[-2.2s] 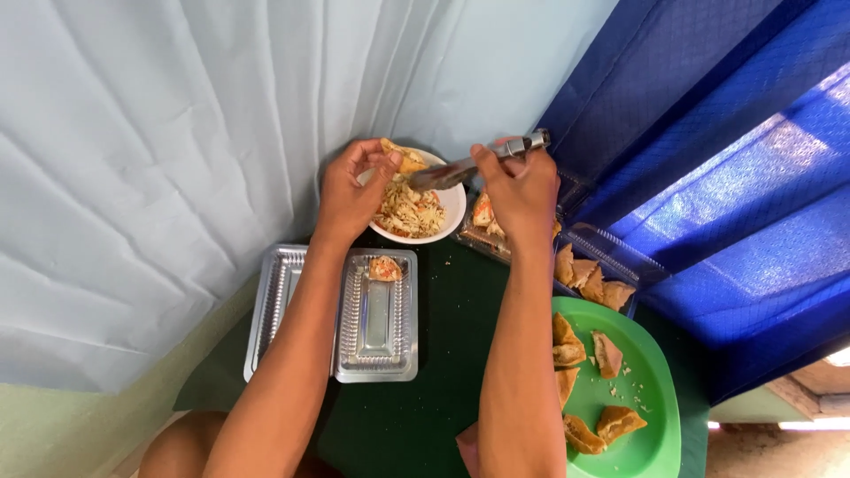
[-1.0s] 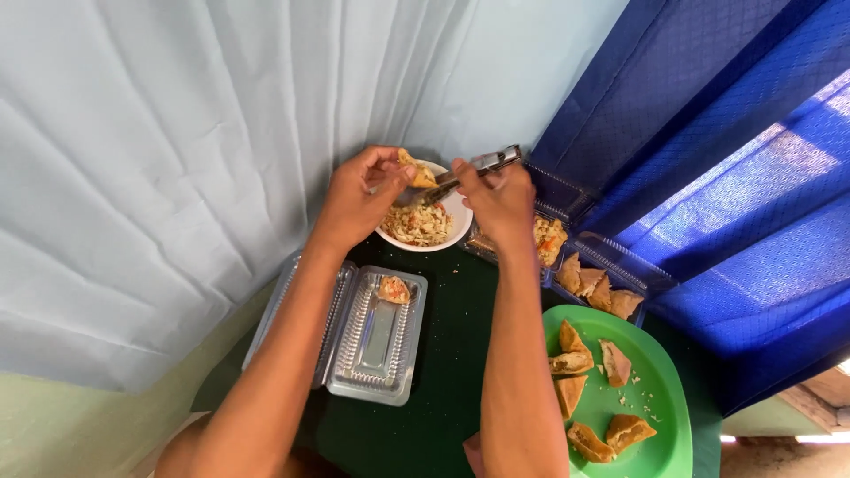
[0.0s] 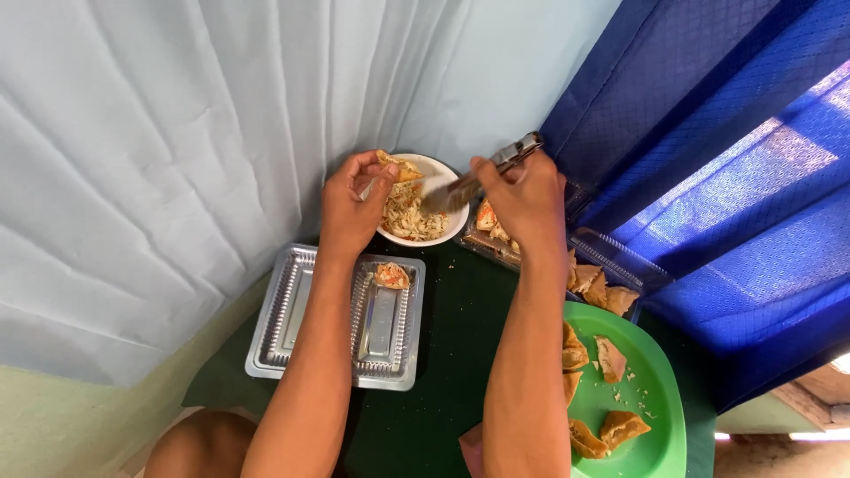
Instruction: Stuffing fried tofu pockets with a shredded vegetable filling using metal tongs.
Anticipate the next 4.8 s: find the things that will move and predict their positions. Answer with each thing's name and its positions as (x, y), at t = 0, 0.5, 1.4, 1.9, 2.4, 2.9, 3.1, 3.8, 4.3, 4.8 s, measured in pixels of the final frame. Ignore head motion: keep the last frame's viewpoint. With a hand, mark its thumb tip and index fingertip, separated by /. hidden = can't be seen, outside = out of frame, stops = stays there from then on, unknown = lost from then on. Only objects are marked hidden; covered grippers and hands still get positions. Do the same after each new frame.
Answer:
metal tongs: (481, 175) (450, 181) (463, 169) (464, 174) (471, 175) (474, 168) (463, 170) (362, 200) (371, 193) (364, 180)
fried tofu pocket: (400, 167) (399, 165) (404, 166) (400, 168) (396, 169) (394, 145) (380, 154) (309, 226) (310, 235) (311, 236)
left hand: (399, 167)/(386, 159) (393, 167)/(385, 157) (395, 166)/(388, 157) (393, 169)/(384, 158) (388, 170)/(383, 161) (379, 143)/(383, 139) (371, 151)/(368, 144) (302, 231)/(293, 215) (299, 242)/(293, 231) (300, 243)/(294, 230)
right hand: (484, 163)/(498, 161) (446, 171)/(458, 170) (468, 156)/(483, 156) (475, 159)/(480, 169) (476, 166)/(487, 164) (477, 156)/(488, 153) (465, 160)/(477, 151) (347, 211)/(357, 186) (357, 204)/(374, 200) (339, 190)/(369, 179)

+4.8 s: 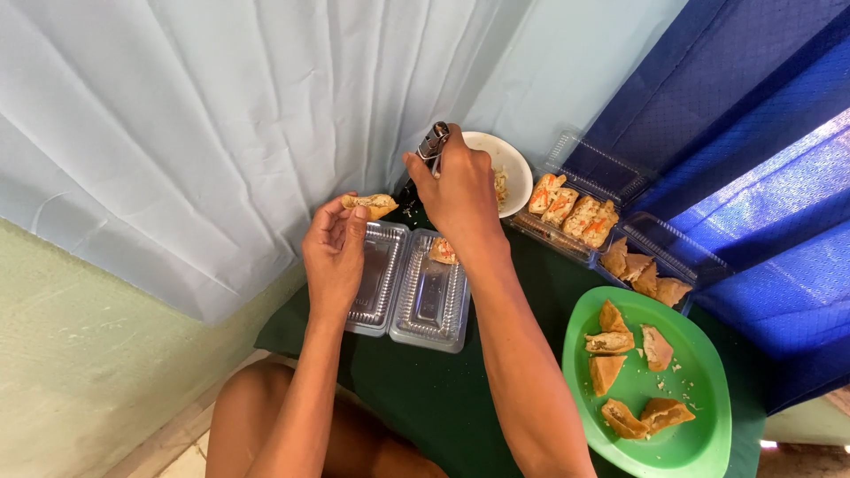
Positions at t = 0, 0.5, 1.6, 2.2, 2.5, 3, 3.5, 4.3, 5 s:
metal tongs: (428, 153) (430, 155) (436, 160) (434, 157) (439, 156) (439, 159) (444, 155) (443, 154) (518, 142)
fried tofu pocket: (372, 204) (371, 205) (381, 202) (388, 199) stops
left hand: (362, 209)/(356, 198) (363, 210)/(357, 197) (376, 205)/(369, 191) (384, 204)/(372, 187) stops
right hand: (403, 160)/(431, 153) (411, 157)/(431, 162) (420, 166)/(443, 171) (418, 161)/(437, 165) (427, 159)/(444, 165) (425, 167)/(445, 171) (431, 158)/(442, 166) (431, 160)/(444, 164) (519, 134)/(527, 136)

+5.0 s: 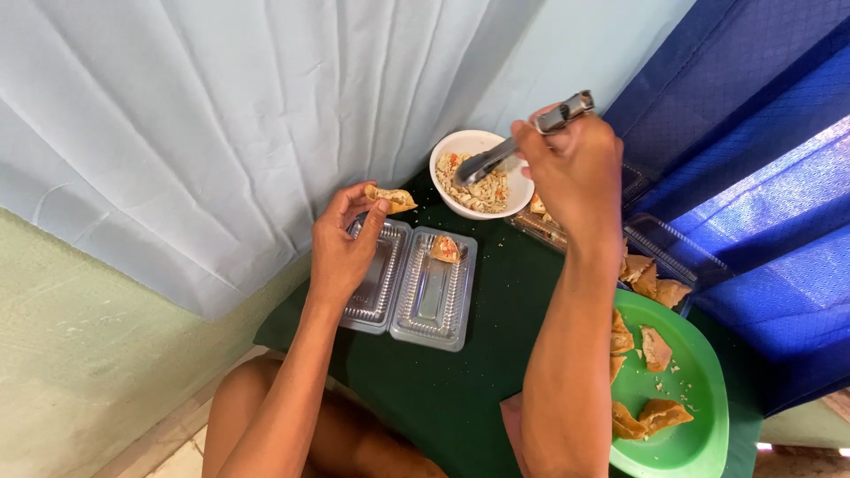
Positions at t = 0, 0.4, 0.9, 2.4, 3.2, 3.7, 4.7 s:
metal tongs: (521, 138) (521, 137) (515, 138) (449, 145) (454, 151) (544, 148) (538, 152)
fried tofu pocket: (392, 199) (395, 199) (395, 199) (387, 195) (389, 196) (436, 183) (458, 154)
left hand: (389, 203)/(377, 186) (392, 204)/(380, 189) (390, 203)/(379, 186) (382, 201)/(371, 182) (384, 200)/(373, 181) (435, 187)/(423, 168) (454, 148)/(439, 148)
right hand: (521, 130)/(530, 132) (517, 134)/(528, 125) (507, 137)/(526, 116) (437, 152)/(448, 151) (441, 158)/(453, 157) (544, 137)/(563, 130) (539, 141)/(553, 141)

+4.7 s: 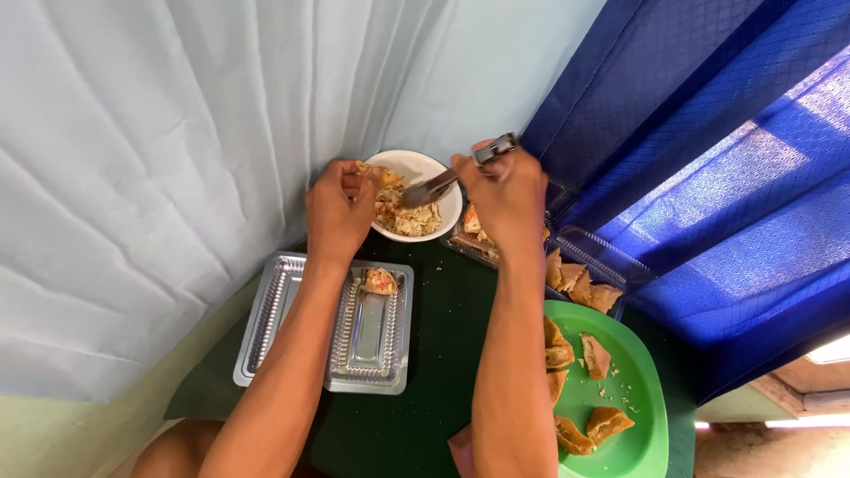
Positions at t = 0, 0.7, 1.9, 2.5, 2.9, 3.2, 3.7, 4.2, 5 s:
metal tongs: (458, 171) (464, 161) (466, 167) (463, 165) (457, 163) (466, 164) (471, 170) (484, 154) (477, 167)
left hand: (376, 172)/(363, 173) (375, 176)/(362, 174) (376, 173)/(363, 172) (374, 173)/(360, 174) (374, 174)/(361, 175) (375, 176)/(362, 174) (381, 187)/(363, 174) (384, 188)/(380, 167) (365, 177)/(361, 155)
right hand: (457, 161)/(472, 159) (470, 152)/(481, 152) (469, 152)/(491, 163) (472, 149)/(485, 158) (471, 150)/(479, 146) (475, 149)/(487, 153) (479, 154)/(490, 151) (500, 137)/(512, 129) (484, 156)/(498, 155)

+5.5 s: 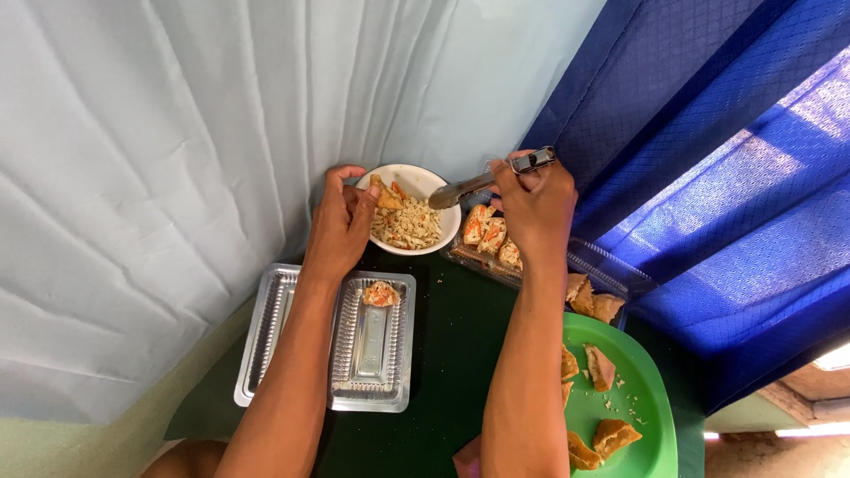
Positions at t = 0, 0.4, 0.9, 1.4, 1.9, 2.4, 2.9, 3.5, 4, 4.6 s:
metal tongs: (490, 178) (480, 160) (464, 161) (469, 180) (470, 181) (474, 165) (485, 162) (459, 170) (465, 186) (459, 179)
right hand: (498, 165)/(509, 163) (499, 140)/(506, 137) (475, 147)/(490, 143) (478, 167)/(490, 167) (481, 166)/(488, 163) (488, 151)/(498, 145) (495, 149)/(512, 147) (469, 156)/(477, 156) (477, 168)/(485, 169) (461, 168)/(470, 166)

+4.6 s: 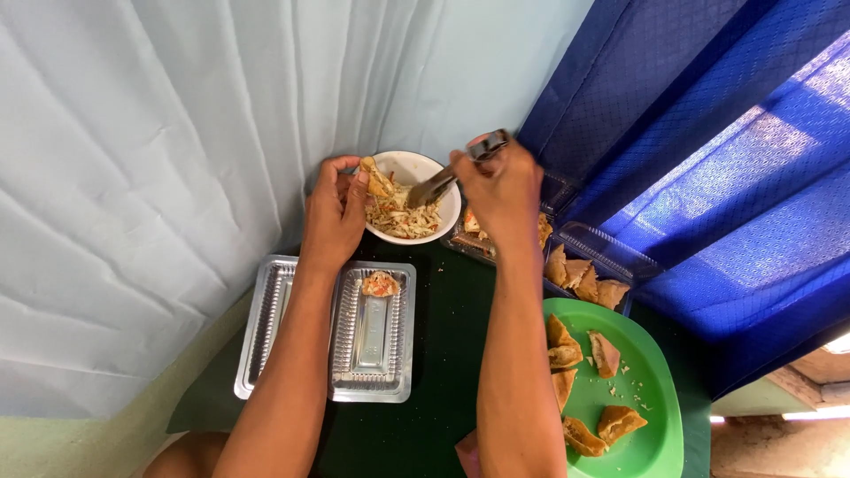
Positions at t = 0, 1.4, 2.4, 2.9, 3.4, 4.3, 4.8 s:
metal tongs: (456, 169) (455, 175) (478, 156) (456, 167) (437, 193) (449, 172) (465, 168)
right hand: (457, 157)/(467, 155) (459, 161)/(471, 156) (486, 143)/(502, 139) (461, 149)/(475, 150) (457, 170)/(463, 182) (452, 156)/(462, 151) (477, 150)/(482, 146)

